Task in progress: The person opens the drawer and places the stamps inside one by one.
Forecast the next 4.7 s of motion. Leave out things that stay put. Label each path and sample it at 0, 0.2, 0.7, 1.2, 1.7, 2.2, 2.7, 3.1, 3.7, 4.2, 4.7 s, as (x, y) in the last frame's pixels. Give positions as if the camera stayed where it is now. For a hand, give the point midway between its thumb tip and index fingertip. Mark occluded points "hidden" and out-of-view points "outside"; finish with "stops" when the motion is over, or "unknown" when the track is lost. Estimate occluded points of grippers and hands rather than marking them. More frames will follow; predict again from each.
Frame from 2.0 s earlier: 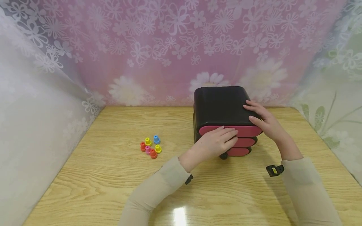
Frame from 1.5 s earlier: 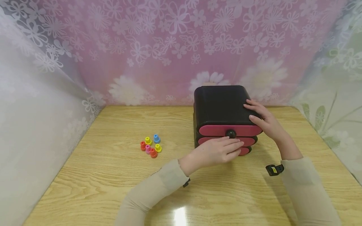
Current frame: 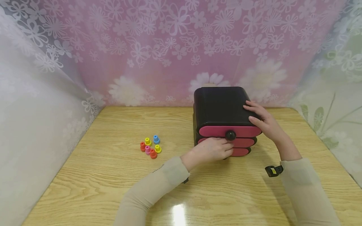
pink drawer with black knob: (236, 143) (237, 143) (236, 146) (232, 147) (231, 151) (231, 154) stops
left hand: (232, 150) (232, 150) (233, 154) (235, 160) (239, 167) (240, 173) (241, 173) (239, 175) (238, 176) (239, 177) (229, 168)

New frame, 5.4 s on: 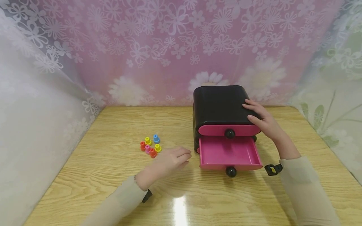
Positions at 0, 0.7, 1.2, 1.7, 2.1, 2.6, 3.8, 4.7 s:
yellow stamp: (158, 148) (158, 148) (158, 148) (158, 148) (159, 147) (160, 148) (178, 142) (208, 143)
left hand: (194, 159) (164, 152) (160, 149) (163, 147) (163, 148) (162, 149) (183, 142) (212, 143)

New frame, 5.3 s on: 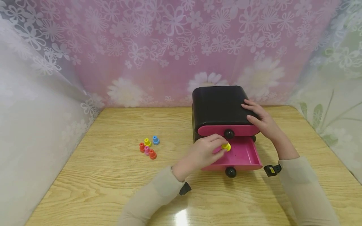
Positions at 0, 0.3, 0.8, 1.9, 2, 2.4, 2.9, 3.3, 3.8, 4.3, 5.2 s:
yellow stamp: (226, 147) (233, 148) (240, 151) (241, 154) stops
left hand: (230, 148) (236, 149) (244, 151) (244, 154) (244, 154) (245, 155) (245, 155) (245, 156) (240, 154) (231, 153) (211, 152)

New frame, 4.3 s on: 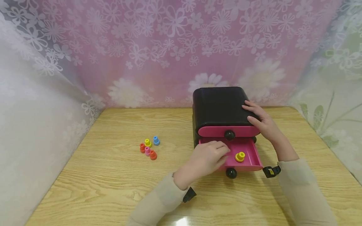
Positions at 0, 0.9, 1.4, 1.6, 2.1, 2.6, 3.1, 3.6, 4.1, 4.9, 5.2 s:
red stamp: (153, 155) (153, 155) (153, 155) (153, 155) (153, 155) (153, 155) (153, 155) (155, 156) (156, 156) (176, 148) (183, 144)
left hand: (231, 153) (212, 152) (193, 153) (185, 154) (169, 153) (161, 153) (160, 154) (157, 154) (159, 155) (179, 148) (187, 143)

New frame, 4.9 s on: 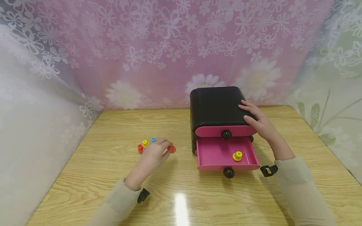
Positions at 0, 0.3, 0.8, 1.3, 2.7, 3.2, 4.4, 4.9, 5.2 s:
red stamp: (171, 149) (178, 145) (192, 142) (207, 144) (222, 151) (224, 152) (224, 154) stops
left hand: (176, 149) (183, 144) (198, 141) (213, 145) (228, 152) (229, 153) (229, 155) (223, 151) (216, 149)

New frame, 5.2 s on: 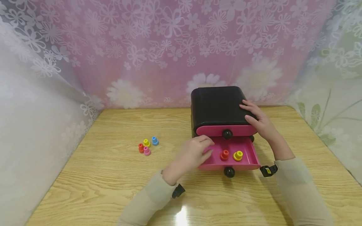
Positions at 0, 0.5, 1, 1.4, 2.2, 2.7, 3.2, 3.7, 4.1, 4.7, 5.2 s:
blue stamp: (155, 141) (155, 141) (155, 141) (155, 141) (155, 141) (155, 141) (155, 141) (155, 141) (156, 141) (160, 137) (173, 139)
left hand: (217, 148) (204, 144) (188, 144) (177, 145) (164, 139) (160, 137) (160, 138) (160, 140) (160, 140) (164, 137) (178, 138)

